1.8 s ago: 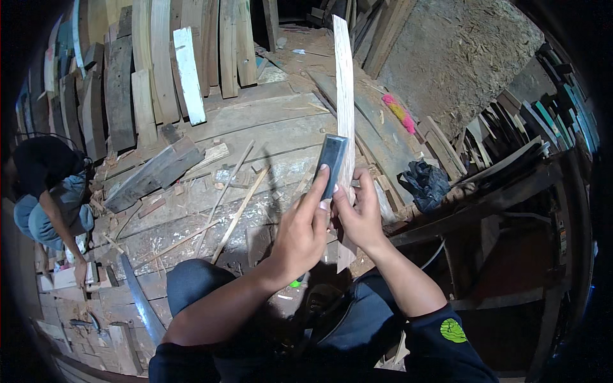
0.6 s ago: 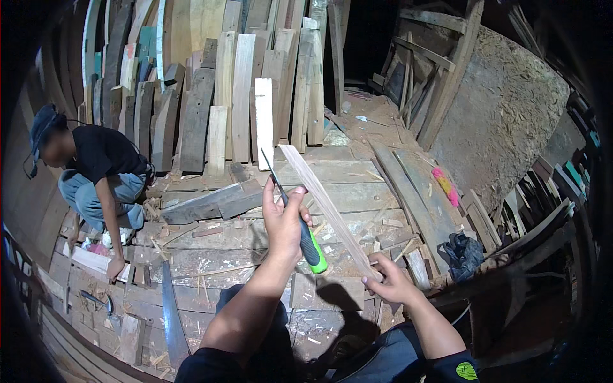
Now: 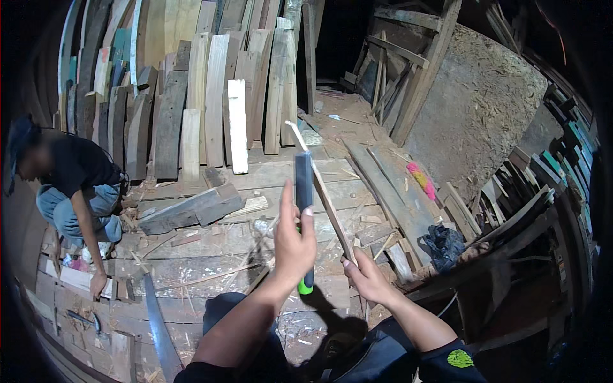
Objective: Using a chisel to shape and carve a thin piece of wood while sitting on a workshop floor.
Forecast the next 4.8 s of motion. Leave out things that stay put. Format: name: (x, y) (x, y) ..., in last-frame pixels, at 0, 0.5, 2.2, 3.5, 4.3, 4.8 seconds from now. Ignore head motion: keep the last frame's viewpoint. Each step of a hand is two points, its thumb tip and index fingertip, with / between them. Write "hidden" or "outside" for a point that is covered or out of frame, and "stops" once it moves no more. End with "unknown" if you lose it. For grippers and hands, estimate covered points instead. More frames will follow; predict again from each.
chisel with green and black handle: (305, 220) (314, 229) (321, 233) (339, 249) (329, 232) (297, 233)
thin pale wooden strip: (329, 206) (334, 207) (342, 225) (361, 210) (343, 224) (332, 213)
left hand: (304, 211)/(289, 182) (318, 220)/(311, 188) (323, 222)/(318, 193) (341, 240)/(341, 208) (333, 226)/(329, 197) (308, 209)/(284, 193)
right hand: (342, 263)/(342, 264) (348, 259)/(350, 255) (349, 265)/(348, 263) (354, 250)/(361, 241) (346, 260)/(354, 248) (344, 260)/(355, 247)

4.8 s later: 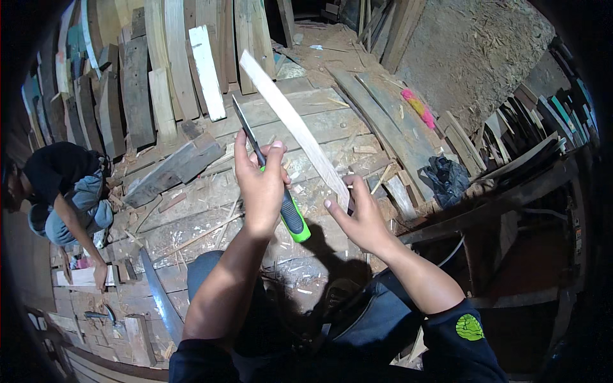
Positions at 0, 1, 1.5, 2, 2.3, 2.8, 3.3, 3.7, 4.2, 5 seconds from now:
chisel with green and black handle: (271, 174) (273, 172) (277, 172) (272, 172) (271, 173) (279, 174) (275, 174) (275, 176) (277, 177) (282, 181)
thin pale wooden strip: (311, 146) (307, 120) (303, 119) (298, 113) (292, 111) (302, 116) (298, 114) (298, 121) (301, 120) (309, 126)
left hand: (279, 145)/(252, 130) (287, 153)/(247, 132) (296, 154)/(255, 134) (287, 153)/(247, 136) (285, 152)/(247, 138) (289, 154)/(253, 138) (289, 153)/(253, 137) (289, 158)/(254, 141) (292, 158)/(259, 141) (298, 164)/(264, 144)
right hand: (331, 201)/(344, 184) (441, 193)/(451, 166) (439, 244)/(424, 235) (448, 259)/(427, 248) (457, 258)/(431, 244) (441, 260)/(418, 254) (438, 251)/(416, 246) (431, 257)/(410, 251) (443, 248)/(421, 241) (427, 247)/(410, 247)

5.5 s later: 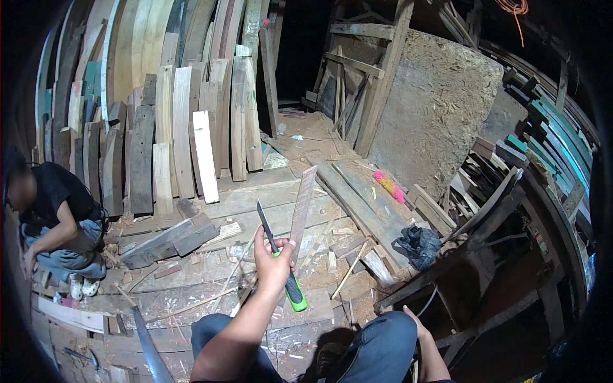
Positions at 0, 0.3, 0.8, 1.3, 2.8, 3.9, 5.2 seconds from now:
chisel with green and black handle: (279, 258) (282, 257) (303, 265) (322, 286) (292, 363) (292, 357) (294, 358)
thin pale wooden strip: (300, 216) (304, 216) (336, 235) (349, 271) (323, 352) (324, 350) (331, 346)
left hand: (293, 243)/(265, 227) (296, 244)/(266, 226) (317, 259)/(293, 230) (337, 285)/(329, 251) (298, 349)/(295, 337) (296, 342)/(295, 330) (298, 341)/(298, 332)
right hand: (406, 306)/(389, 313) (407, 303)/(388, 312) (422, 235)/(410, 219) (380, 222)/(361, 221) outside outside outside

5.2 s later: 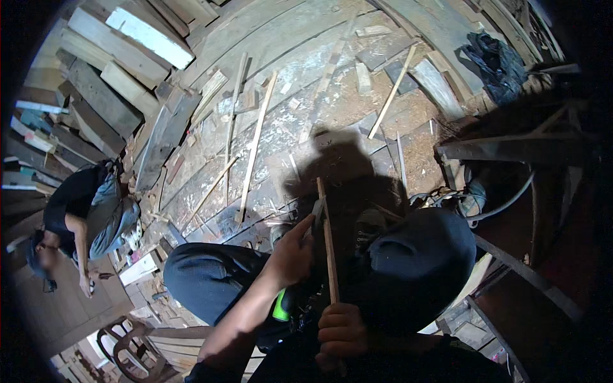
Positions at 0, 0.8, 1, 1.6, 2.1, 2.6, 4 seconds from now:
chisel with green and black handle: (300, 259) (298, 248) (295, 255) (300, 244) (298, 242) (296, 223) (293, 270)
thin pale wooden strip: (331, 268) (328, 272) (331, 271) (332, 273) (328, 272) (323, 275) (312, 278)
left hand: (304, 231)/(306, 212) (306, 227)/(308, 210) (307, 226)/(308, 207) (305, 218)/(307, 200) (305, 216)/(308, 202) (309, 195)/(312, 181) (296, 259)/(295, 235)
right hand: (312, 352)/(330, 350) (311, 352)/(333, 349) (318, 349)/(336, 347) (315, 351)/(335, 348) (312, 353)/(333, 351) (306, 352)/(328, 348) (289, 358)/(298, 353)

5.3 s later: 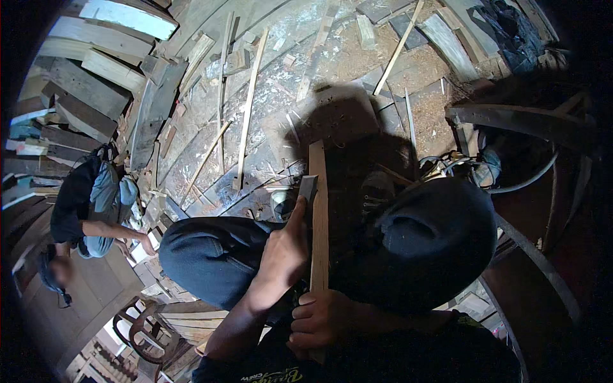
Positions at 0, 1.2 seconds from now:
left hand: (303, 227)/(300, 196) (297, 211)/(300, 191)

